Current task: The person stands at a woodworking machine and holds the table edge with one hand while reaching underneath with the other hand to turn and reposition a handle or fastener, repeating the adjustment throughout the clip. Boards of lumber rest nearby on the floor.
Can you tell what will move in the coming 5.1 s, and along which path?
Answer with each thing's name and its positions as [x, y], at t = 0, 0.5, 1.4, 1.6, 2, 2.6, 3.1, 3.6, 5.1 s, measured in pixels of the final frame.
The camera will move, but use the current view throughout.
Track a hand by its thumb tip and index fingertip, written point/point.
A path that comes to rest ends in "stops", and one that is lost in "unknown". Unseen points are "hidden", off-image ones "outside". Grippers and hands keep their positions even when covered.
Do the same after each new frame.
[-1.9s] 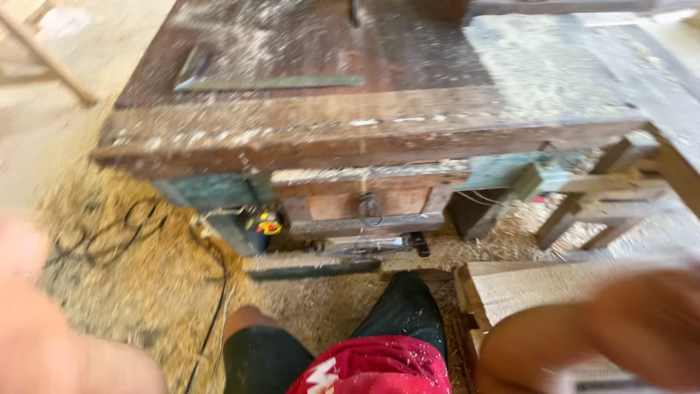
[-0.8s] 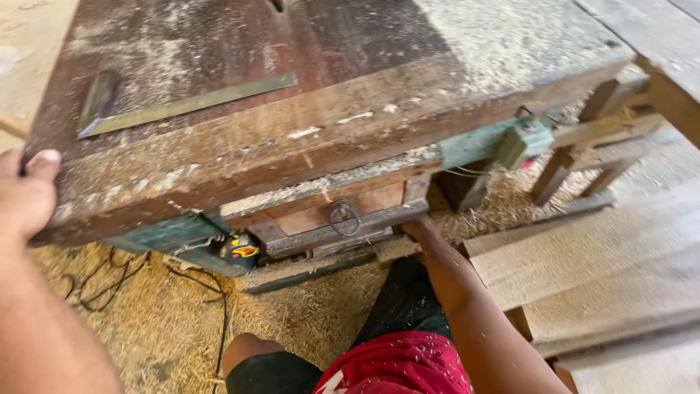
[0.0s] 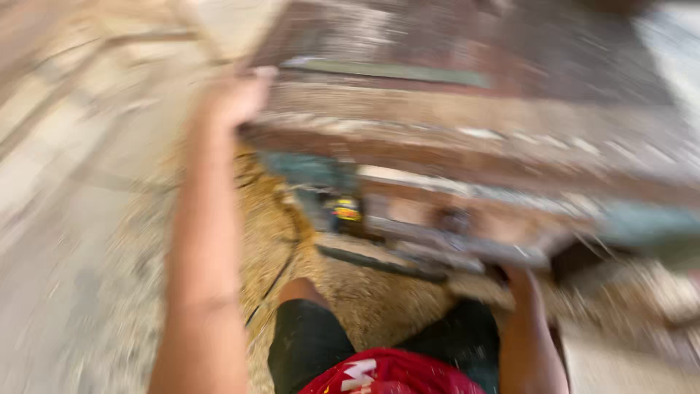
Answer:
left hand: [255, 73]/[235, 62] [275, 58]/[246, 48] [257, 77]/[235, 67] [262, 75]/[237, 64] [261, 75]/[241, 69] [262, 71]/[237, 58] [265, 73]/[240, 61] stops
right hand: [502, 240]/[502, 238] [487, 234]/[486, 230] [500, 254]/[510, 258] [498, 253]/[508, 252] [483, 264]/[491, 264] [494, 270]/[498, 264] [500, 266]/[500, 267] [511, 267]/[507, 269] [498, 264]/[500, 263]

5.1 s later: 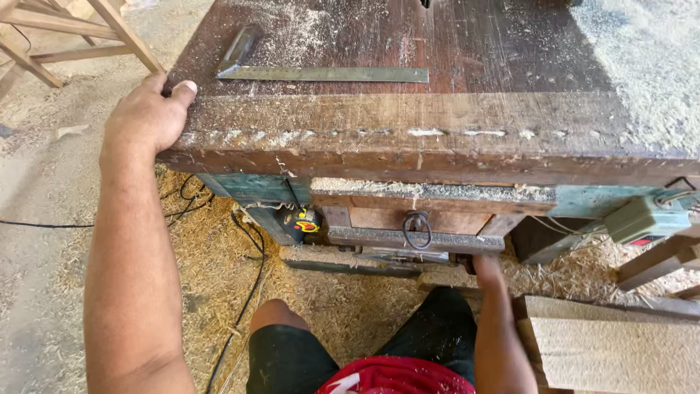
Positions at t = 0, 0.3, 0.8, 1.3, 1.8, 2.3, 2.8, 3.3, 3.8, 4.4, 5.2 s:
left hand: [192, 86]/[161, 76] [189, 85]/[157, 75] [194, 86]/[159, 75] [191, 88]/[172, 83] [190, 89]/[156, 80] [183, 91]/[161, 86] [194, 80]/[164, 74] [189, 85]/[157, 73] [187, 84]/[160, 75] [186, 90]/[171, 91] [189, 84]/[164, 80]
right hand: [464, 246]/[465, 245] [465, 248]/[464, 250] [458, 249]/[469, 245] [450, 253]/[464, 232] [467, 268]/[467, 252] [466, 270]/[464, 255] [464, 242]/[468, 234] [459, 234]/[469, 225] [453, 246]/[457, 236] [460, 264]/[458, 253] [466, 261]/[466, 251]

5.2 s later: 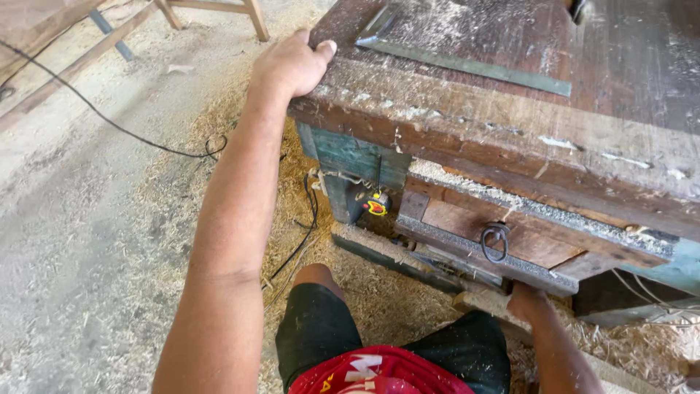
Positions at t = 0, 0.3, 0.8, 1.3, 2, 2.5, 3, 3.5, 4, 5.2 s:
right hand: [514, 297]/[516, 286] [512, 285]/[516, 275] [530, 278]/[529, 281] [524, 273]/[527, 277] [509, 274]/[516, 271] [508, 286]/[514, 276] [519, 295]/[519, 283] [538, 284]/[532, 277] [531, 264]/[534, 270] [512, 287]/[524, 281]

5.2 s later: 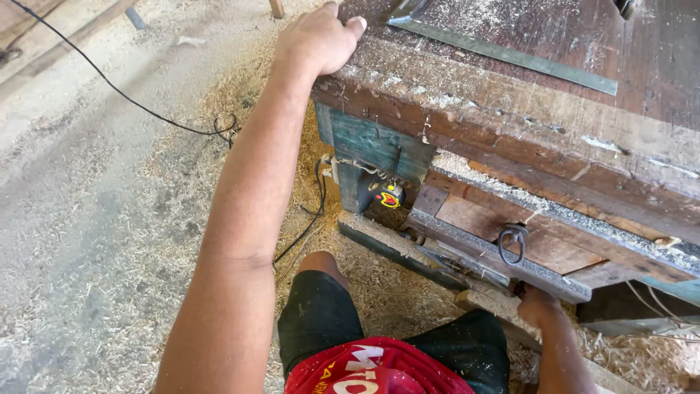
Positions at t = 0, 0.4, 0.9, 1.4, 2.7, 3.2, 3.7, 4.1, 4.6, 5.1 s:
left hand: [361, 20]/[331, 2] [361, 21]/[333, 14] [359, 17]/[334, 3] [361, 16]/[336, 10] [358, 24]/[335, 21] [357, 19]/[331, 3] [357, 23]/[333, 20] [358, 20]/[331, 13] [360, 18]/[334, 1] [359, 22]/[336, 23]
right hand: [518, 288]/[529, 282] [530, 283]/[533, 277] [530, 259]/[530, 267] [521, 270]/[525, 272] [535, 283]/[534, 279] [529, 273]/[530, 268] [539, 280]/[534, 286] [515, 274]/[527, 277] [513, 301]/[527, 292] [520, 284]/[531, 275]

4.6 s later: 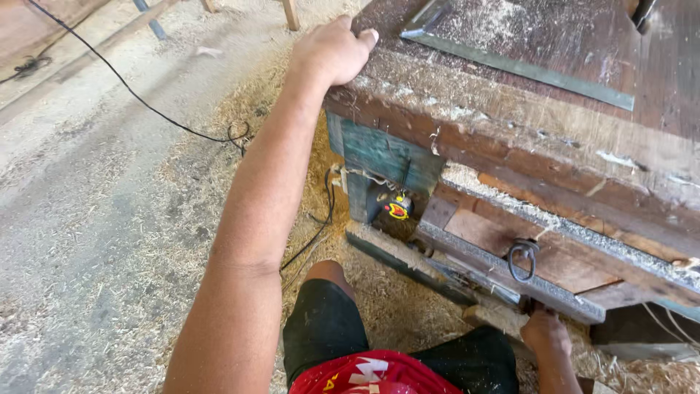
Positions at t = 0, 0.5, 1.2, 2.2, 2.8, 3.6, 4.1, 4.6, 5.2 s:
left hand: [373, 31]/[349, 15] [373, 36]/[349, 36] [373, 34]/[344, 24] [374, 33]/[347, 25] [373, 32]/[345, 23] [370, 32]/[344, 27] [371, 33]/[352, 43] [373, 32]/[345, 27] [373, 34]/[350, 36]
right hand: [524, 319]/[539, 310] [531, 302]/[543, 293] [549, 293]/[549, 299] [523, 277]/[534, 273] [535, 321]/[537, 310] [546, 297]/[536, 295] [552, 290]/[549, 294] [543, 284]/[545, 294] [510, 318]/[544, 293]

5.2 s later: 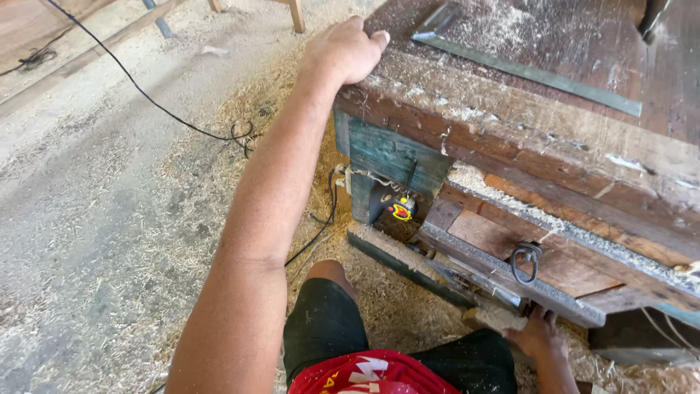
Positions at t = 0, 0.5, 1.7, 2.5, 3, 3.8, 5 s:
left hand: [384, 35]/[360, 37] [384, 35]/[359, 33] [386, 33]/[363, 29] [384, 36]/[357, 32] [383, 37]/[363, 46] [381, 34]/[355, 30] [384, 33]/[354, 22]
right hand: [509, 323]/[543, 298] [524, 313]/[535, 294] [538, 293]/[541, 290] [512, 311]/[528, 298] [525, 309]/[528, 297] [540, 291]/[549, 287] [513, 318]/[530, 296]

